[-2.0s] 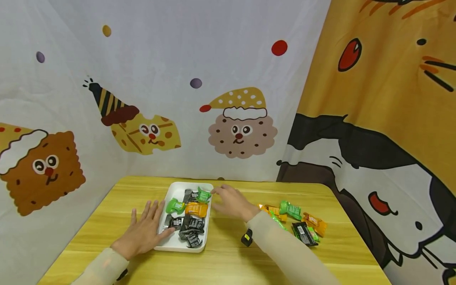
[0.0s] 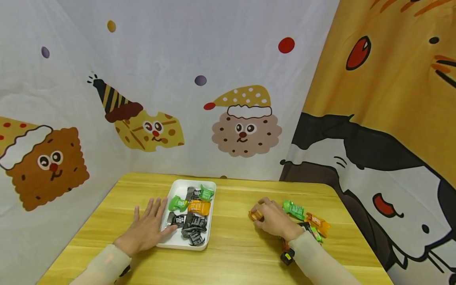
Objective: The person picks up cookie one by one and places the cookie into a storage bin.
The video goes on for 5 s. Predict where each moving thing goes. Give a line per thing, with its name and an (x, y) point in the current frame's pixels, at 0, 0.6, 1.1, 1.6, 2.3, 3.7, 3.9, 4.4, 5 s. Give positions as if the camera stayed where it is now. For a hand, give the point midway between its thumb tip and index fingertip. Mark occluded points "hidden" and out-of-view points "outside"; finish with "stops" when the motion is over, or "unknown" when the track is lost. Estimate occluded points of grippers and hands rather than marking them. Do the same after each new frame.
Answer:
small orange cookie packet: (256, 215) (252, 214) (249, 213) (245, 212) (234, 206) (199, 194) (193, 193) (184, 192) (183, 192)
right hand: (254, 220) (250, 219) (246, 218) (241, 216) (230, 209) (196, 197) (192, 197) (182, 194) (192, 198)

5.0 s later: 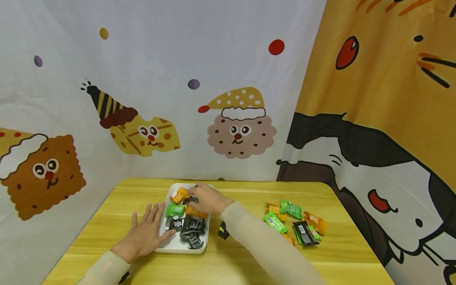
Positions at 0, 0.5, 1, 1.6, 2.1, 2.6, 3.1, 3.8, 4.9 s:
orange cookie packet: (288, 239) (288, 239) (288, 239) (288, 239) (288, 239) (282, 246) (275, 248) (265, 248) (243, 238)
right hand: (189, 200) (208, 206) (240, 211) (270, 223) (275, 235) (279, 253) (278, 255) (270, 253) (242, 240)

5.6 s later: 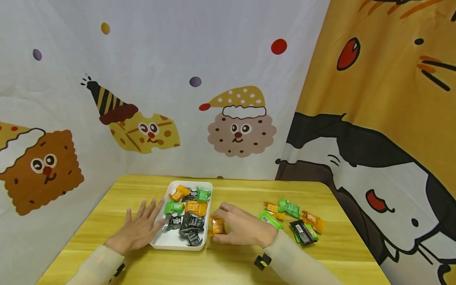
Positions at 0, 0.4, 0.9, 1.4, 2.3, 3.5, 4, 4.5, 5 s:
orange cookie packet: (217, 226) (209, 225) (196, 225) (182, 228) (172, 235) stops
right hand: (212, 228) (204, 228) (192, 226) (179, 233) (172, 237) (212, 231) (243, 222) (260, 220) (263, 224)

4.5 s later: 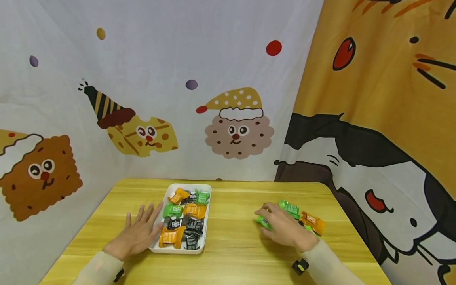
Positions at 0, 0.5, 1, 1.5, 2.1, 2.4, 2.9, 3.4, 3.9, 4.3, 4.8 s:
bright green cookie packet: (264, 222) (265, 223) (266, 225) (265, 225) (264, 225) (262, 225) (256, 225) (248, 224) (235, 222) (223, 220) (210, 215)
right hand: (259, 222) (262, 226) (263, 229) (263, 229) (261, 229) (260, 228) (255, 228) (247, 226) (233, 225) (222, 222) (208, 219)

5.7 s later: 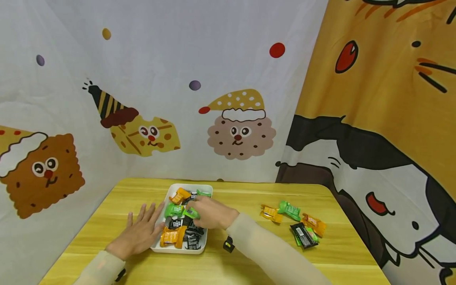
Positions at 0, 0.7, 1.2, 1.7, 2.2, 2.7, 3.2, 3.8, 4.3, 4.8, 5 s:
black cookie packet: (303, 235) (303, 235) (303, 235) (303, 235) (303, 235) (303, 235) (296, 228) (299, 231) (297, 230) (295, 228) (292, 227)
right hand: (190, 217) (183, 214) (186, 216) (201, 216) (223, 221) (260, 224) (292, 227) (299, 232) (297, 231) (294, 229) (291, 229)

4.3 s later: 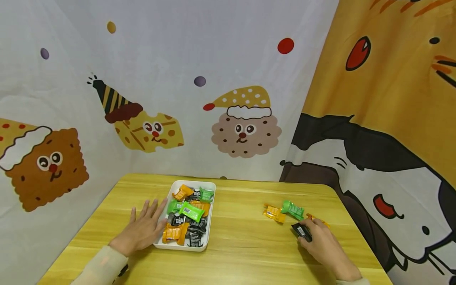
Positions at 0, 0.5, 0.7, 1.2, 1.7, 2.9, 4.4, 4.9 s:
black cookie packet: (301, 232) (299, 230) (296, 229) (287, 230) (273, 228) (238, 216) (190, 198) (194, 199)
right hand: (300, 231) (297, 230) (294, 230) (285, 230) (270, 229) (235, 215) (188, 200) (191, 200)

